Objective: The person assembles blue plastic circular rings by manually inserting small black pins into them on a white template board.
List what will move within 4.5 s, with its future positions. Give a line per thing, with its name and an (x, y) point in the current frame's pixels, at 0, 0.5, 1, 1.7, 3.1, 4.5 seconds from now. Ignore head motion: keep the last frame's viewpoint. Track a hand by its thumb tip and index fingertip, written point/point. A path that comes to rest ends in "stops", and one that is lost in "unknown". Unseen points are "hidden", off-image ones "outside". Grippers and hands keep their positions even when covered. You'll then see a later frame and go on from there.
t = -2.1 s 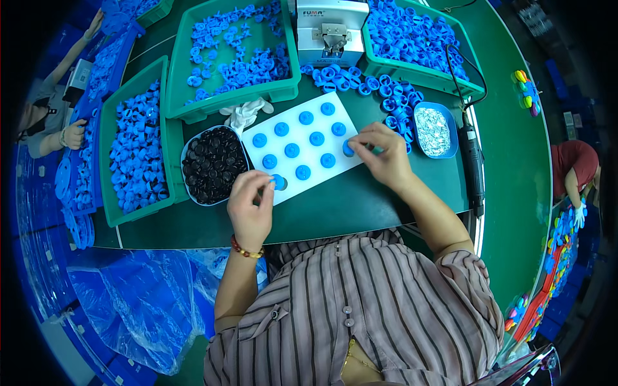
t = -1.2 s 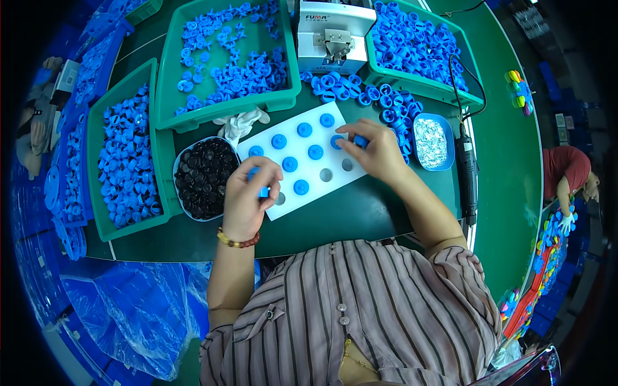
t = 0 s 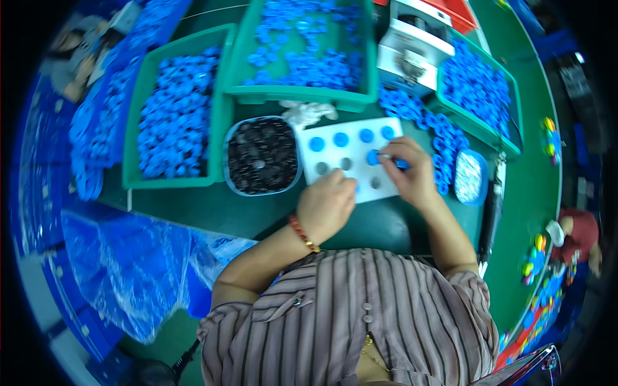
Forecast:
left hand: (350, 195)/(351, 191) (183, 120)/(165, 115) (325, 157)/(327, 142) (318, 138)/(314, 139) (354, 150)/(351, 121) (373, 174)/(379, 165)
right hand: (382, 157)/(381, 152) (211, 58)/(224, 56) (394, 135)/(394, 126) (368, 141)/(368, 137) (364, 161)/(372, 124) (392, 175)/(392, 159)

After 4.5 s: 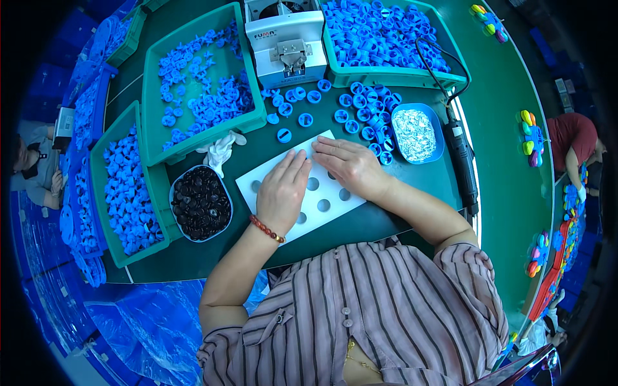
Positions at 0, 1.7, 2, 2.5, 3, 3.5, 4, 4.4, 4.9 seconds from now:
blue plastic ring: hidden hidden (281, 154) (255, 185) hidden hidden hidden hidden hidden
blue plastic ring: hidden hidden (312, 102) (282, 198) stops
blue plastic ring: hidden hidden hidden hidden hidden hidden (324, 108) (345, 192) (344, 194)
left hand: (304, 175)/(306, 164) (294, 118)/(293, 115) (282, 160)/(278, 148) (258, 196)/(255, 185) (270, 199)/(257, 171) (305, 104)/(306, 100) (311, 185)/(306, 177) (314, 184)/(315, 172) (310, 170)/(311, 148)
right hand: (324, 168)/(316, 153) (335, 135)/(330, 111) (317, 109)/(315, 101) (296, 201)/(281, 189) (303, 241)/(286, 195) (326, 103)/(325, 99) (332, 112)/(321, 102) (355, 203)/(340, 192) (350, 213)/(339, 196)

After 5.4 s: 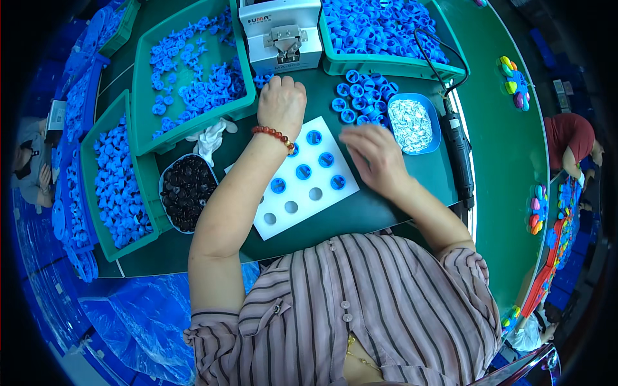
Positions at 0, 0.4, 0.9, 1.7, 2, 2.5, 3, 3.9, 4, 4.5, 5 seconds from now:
white template board: (292, 179) (292, 179) (292, 179) (292, 179) (292, 179) (292, 177) (306, 169) (303, 174) stops
blue plastic ring: (277, 123) (270, 156) (255, 197) hidden hidden (262, 199) stops
blue plastic ring: hidden (334, 110) (301, 209) (313, 213) (313, 213) (313, 213) (313, 213) (313, 213) (313, 213) (313, 213) hidden
blue plastic ring: hidden hidden hidden hidden (302, 174) hidden hidden (279, 212) stops
blue plastic ring: hidden hidden hidden hidden (335, 182) (289, 211) (301, 200) stops
small black wheel: hidden hidden hidden hidden hidden hidden hidden hidden hidden (242, 181) (315, 204)
left hand: (289, 97)/(292, 90) (275, 159)/(276, 144) (266, 207)/(264, 196) (349, 126)/(351, 120) (312, 176)/(308, 163) (277, 225)/(272, 214) (290, 223)/(286, 203) (205, 187)/(199, 185) (204, 187)/(198, 189) (241, 186)/(237, 188) (313, 211)/(313, 209)
right hand: (351, 154)/(344, 141) (340, 121)/(336, 101) (327, 198)/(315, 186) (366, 148)/(365, 138) (339, 183)/(335, 175) (308, 223)/(293, 211) (323, 212)/(307, 199) (399, 119)/(402, 116) (398, 120)/(403, 117) (400, 127)/(404, 125) (314, 200)/(314, 196)

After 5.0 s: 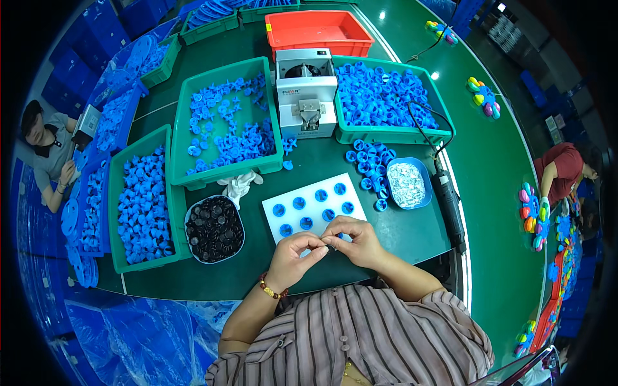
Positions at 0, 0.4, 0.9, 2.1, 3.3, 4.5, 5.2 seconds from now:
small black wheel: (325, 245) (317, 230) (317, 235) (310, 232) (299, 223) (277, 207) (277, 209)
small metal pin: (329, 245) (329, 233) (320, 238) (314, 233) (305, 225) (284, 207) hidden
left hand: (323, 251)/(323, 250) (313, 235)/(311, 232) (312, 242)/(310, 237) (307, 239)/(311, 231) (288, 234)/(282, 217) (264, 209)/(260, 206) (233, 214)/(230, 211)
right hand: (325, 242)/(325, 238) (329, 235)/(334, 231) (324, 242)/(330, 240) (320, 235)/(320, 228) (312, 227)/(312, 221) (293, 208)/(290, 204) (336, 181)/(333, 177)

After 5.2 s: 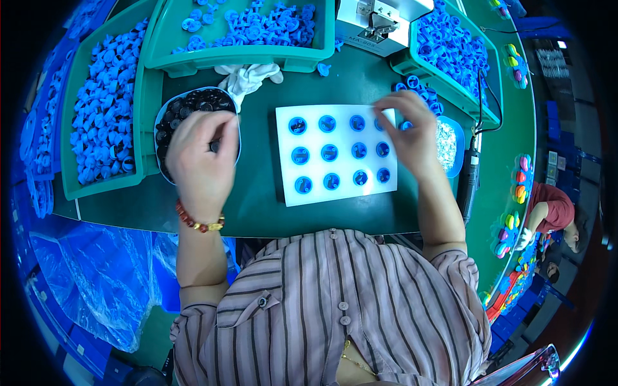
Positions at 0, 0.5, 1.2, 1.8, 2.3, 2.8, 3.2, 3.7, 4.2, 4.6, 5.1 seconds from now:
small black wheel: hidden hidden (298, 160) (321, 170) (319, 167) (310, 189) (313, 166) (300, 154) (302, 166) (303, 157) (302, 164)
small metal pin: hidden hidden (366, 167) (328, 177) (326, 176) (314, 192) (316, 167) (303, 155) (305, 169) (306, 159) hidden
left hand: (231, 120)/(227, 115) (208, 132)/(204, 122) (296, 166)/(290, 161) (318, 180)/(316, 174) (312, 174)/(317, 166) (308, 198)/(311, 182) (292, 176)/(288, 162) (282, 166)/(282, 159) (300, 178)/(299, 162) (278, 170)/(281, 158) (218, 152)/(214, 140)
right hand: (379, 114)/(380, 109) (440, 131)/(442, 126) (379, 167)/(381, 163) (331, 182)/(340, 181) (332, 179)/(338, 174) (322, 193)/(325, 188) (324, 173)/(327, 168) (312, 162)/(314, 158) (314, 175)/(315, 170) (315, 166)/(316, 162) (431, 145)/(434, 140)

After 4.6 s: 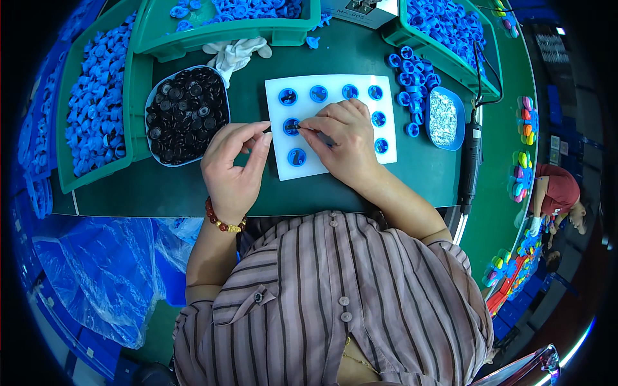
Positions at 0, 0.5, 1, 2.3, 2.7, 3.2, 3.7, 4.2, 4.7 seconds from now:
small black wheel: hidden hidden (214, 116) (326, 156) (325, 159) (325, 158) (319, 162) (316, 173) (316, 169)
small metal pin: hidden hidden hidden (331, 163) (328, 165) (329, 164) (322, 163) (318, 176) (318, 170)
left hand: (265, 136)/(267, 123) (205, 126)/(201, 114) (210, 121)/(205, 115) (321, 165)/(317, 160) (318, 162)/(314, 160) (315, 166)/(314, 161) (310, 166)/(308, 160) (314, 182)/(312, 166) (286, 174)/(284, 150)
right hand: (305, 133)/(305, 128) (425, 107)/(428, 102) (436, 118)/(439, 117) (333, 166)/(343, 165) (331, 167)/(342, 170) (330, 167)/(344, 171) (326, 167)/(330, 160) (324, 178)/(327, 172) (322, 174)/(325, 170)

